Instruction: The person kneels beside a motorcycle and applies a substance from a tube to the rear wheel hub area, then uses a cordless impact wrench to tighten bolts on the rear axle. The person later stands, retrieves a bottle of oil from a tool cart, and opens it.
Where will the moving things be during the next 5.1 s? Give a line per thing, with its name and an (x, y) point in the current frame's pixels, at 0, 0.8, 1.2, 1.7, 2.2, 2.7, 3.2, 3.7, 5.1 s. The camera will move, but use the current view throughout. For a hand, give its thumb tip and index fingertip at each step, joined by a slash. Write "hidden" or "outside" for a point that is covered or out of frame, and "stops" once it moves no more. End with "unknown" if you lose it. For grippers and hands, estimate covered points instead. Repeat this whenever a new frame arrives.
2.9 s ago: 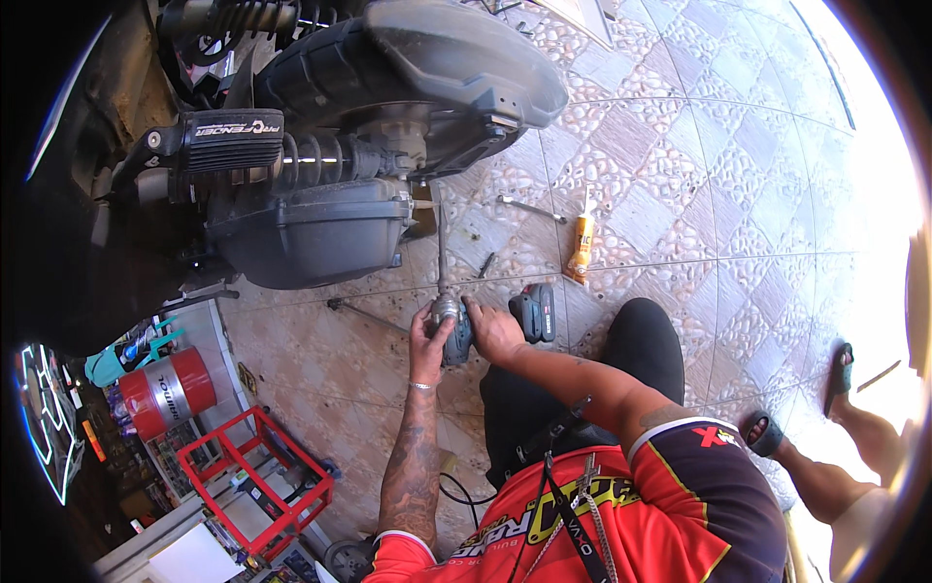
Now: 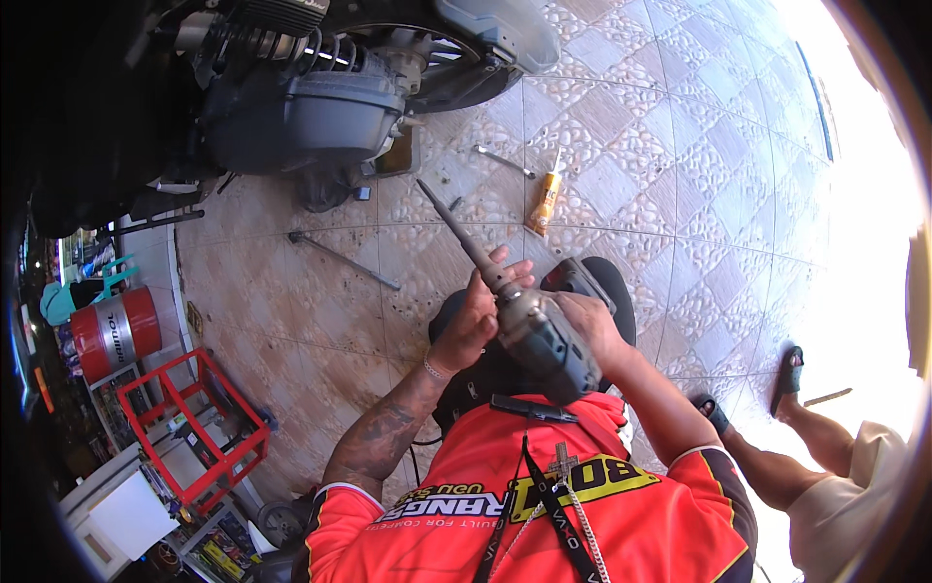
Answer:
cordless impact wrench: (542, 335) (434, 247) (435, 240) (433, 240) (411, 241) (410, 240) (410, 240) (411, 240) (403, 244)
left hand: (491, 321)/(501, 248) (429, 231)/(418, 209) (433, 227)/(420, 205) (430, 228)/(418, 204) (412, 226)/(401, 203) (412, 227)/(401, 204) (414, 228)/(401, 205) (415, 227)/(402, 205) (408, 232)/(386, 207)
right hand: (549, 335)/(539, 300) (459, 243)/(452, 212) (462, 239)/(454, 207) (459, 240)/(452, 207) (436, 246)/(435, 224) (434, 244)/(436, 235) (432, 245)/(432, 199) (434, 242)/(438, 236) (425, 244)/(420, 220)

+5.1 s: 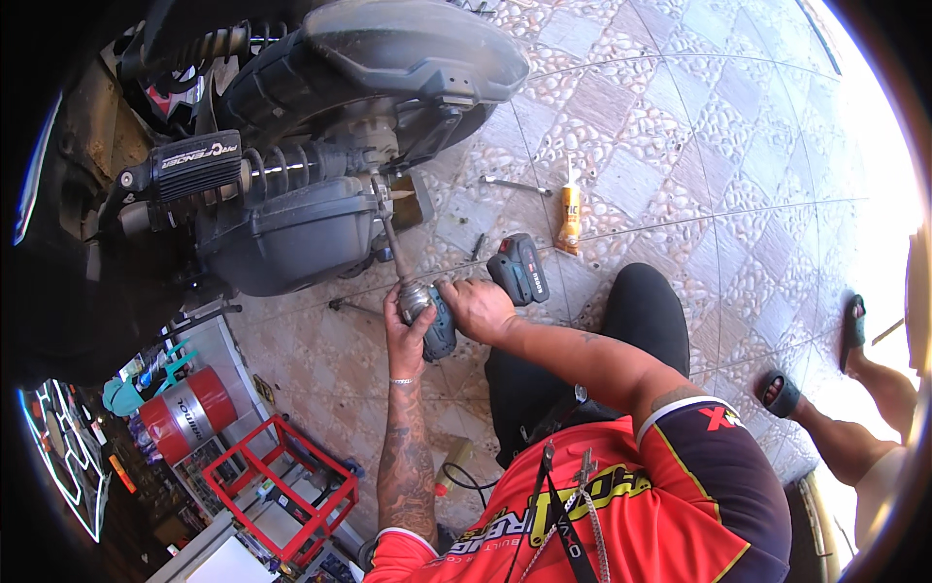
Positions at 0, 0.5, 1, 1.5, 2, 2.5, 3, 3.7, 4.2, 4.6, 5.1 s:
cordless impact wrench: (434, 316) (436, 317) (431, 316) (425, 315) (421, 317) (424, 316) (425, 316) (459, 340) (452, 337) (459, 328) (458, 328)
left hand: (434, 308)/(407, 282) (434, 308)/(409, 281) (434, 307)/(407, 280) (422, 302)/(402, 279) (422, 304)/(399, 279) (422, 300)/(401, 276) (426, 299)/(404, 275) (464, 328)/(435, 303) (453, 324)/(423, 312) (464, 324)/(431, 309) (461, 322)/(428, 312)
right hand: (457, 308)/(445, 285) (458, 306)/(450, 287) (452, 315)/(439, 284) (452, 309)/(444, 287) (446, 316)/(446, 302) (450, 315)/(444, 292) (452, 312)/(447, 294) (475, 342)/(468, 315) (467, 334)/(448, 310) (490, 333)/(476, 308) (687, 264)/(728, 234)

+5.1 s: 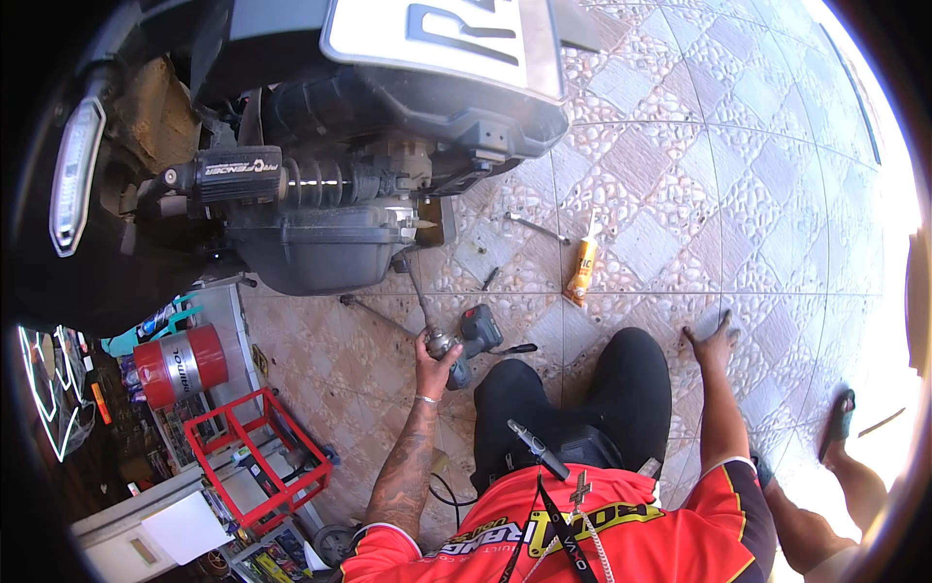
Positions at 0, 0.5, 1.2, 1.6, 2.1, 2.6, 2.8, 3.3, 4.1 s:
cordless impact wrench: (456, 353) (458, 346) (460, 319) (470, 337) stops
left hand: (460, 347)/(431, 330) (461, 350)/(416, 338) (479, 331)/(445, 314) (480, 368)/(445, 347) (388, 533)/(373, 498) outside/(375, 556) (395, 580)/(386, 554) (369, 574)/(378, 561) (316, 543)/(349, 549)
right hand: (688, 333)/(734, 311) (675, 360)/(723, 322) (762, 350)/(773, 333) (675, 447)/(686, 432) outside outside outside (240, 515)/(245, 491) (192, 367)/(196, 354)

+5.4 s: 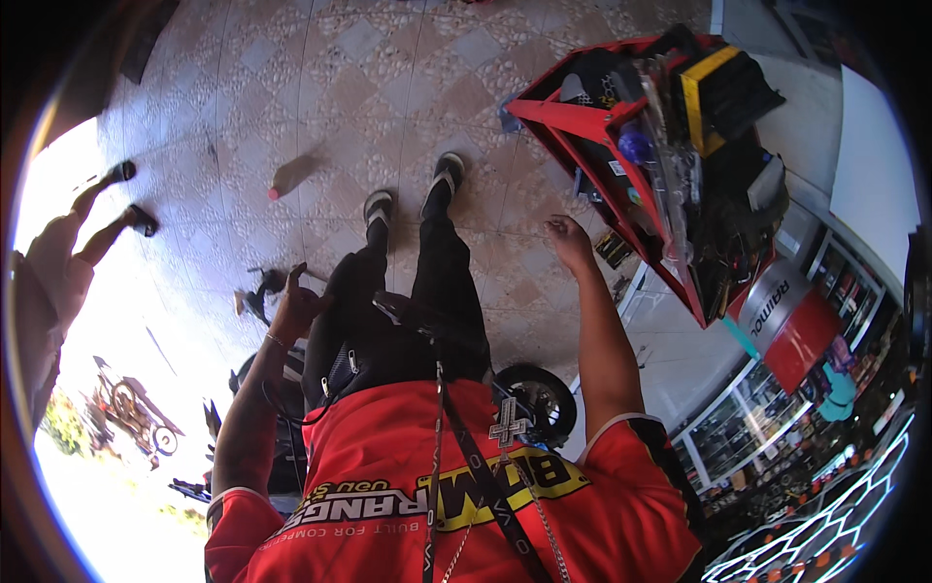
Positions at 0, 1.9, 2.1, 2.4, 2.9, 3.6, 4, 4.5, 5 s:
translucent plastic measuring cup: hidden hidden hidden (570, 157) (373, 213) (293, 378) (698, 324) (724, 285) (738, 289)
left hand: (328, 302)/(300, 268) (397, 306)/(359, 274) (395, 307)/(355, 275) (389, 302)/(347, 275) (361, 266)/(354, 233) (289, 355)/(257, 277) (350, 318)/(311, 243) (429, 315)/(378, 246) (424, 328)/(369, 267)
right hand: (545, 223)/(553, 221) (618, 113)/(634, 120) (619, 117)/(632, 125) (591, 167)/(589, 163) (405, 235)/(415, 203) (333, 344)/(349, 304) (653, 313)/(666, 296) (694, 278)/(698, 272) (706, 279)/(714, 277)

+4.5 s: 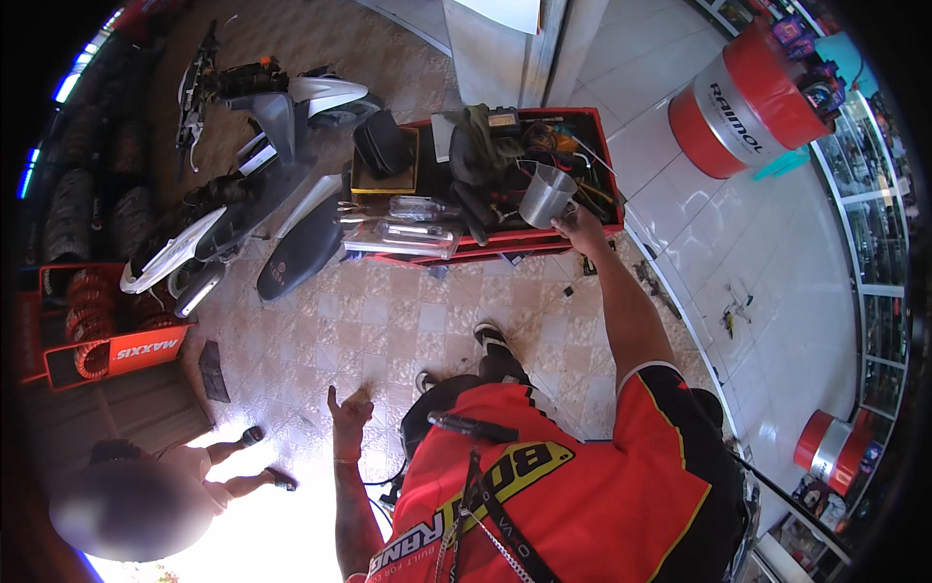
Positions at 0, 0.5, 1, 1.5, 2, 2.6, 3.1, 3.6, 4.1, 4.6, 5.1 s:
translucent plastic measuring cup: (548, 197) (567, 178) (556, 168) (540, 161) (527, 193) (557, 186) (558, 186) (558, 186) (556, 191) (530, 202) (530, 202)
left hand: (370, 407)/(331, 390) (377, 416)/(340, 403) (380, 426)/(343, 419) (388, 420)/(349, 407) (390, 422)/(351, 412) (392, 434)/(356, 427) (396, 435)/(363, 431) (399, 433)/(373, 425) (397, 446)/(369, 441) (397, 443)/(375, 445) (374, 417)/(355, 428)
right hand: (553, 220)/(560, 211) (569, 205)/(576, 194) (548, 192)/(557, 192) (524, 181)/(522, 184) (527, 222)/(531, 221) (564, 212)/(572, 208) (582, 263)/(591, 258) (557, 318)/(566, 311) (574, 195)/(596, 185) (574, 307)/(585, 289) (455, 371)/(459, 364)

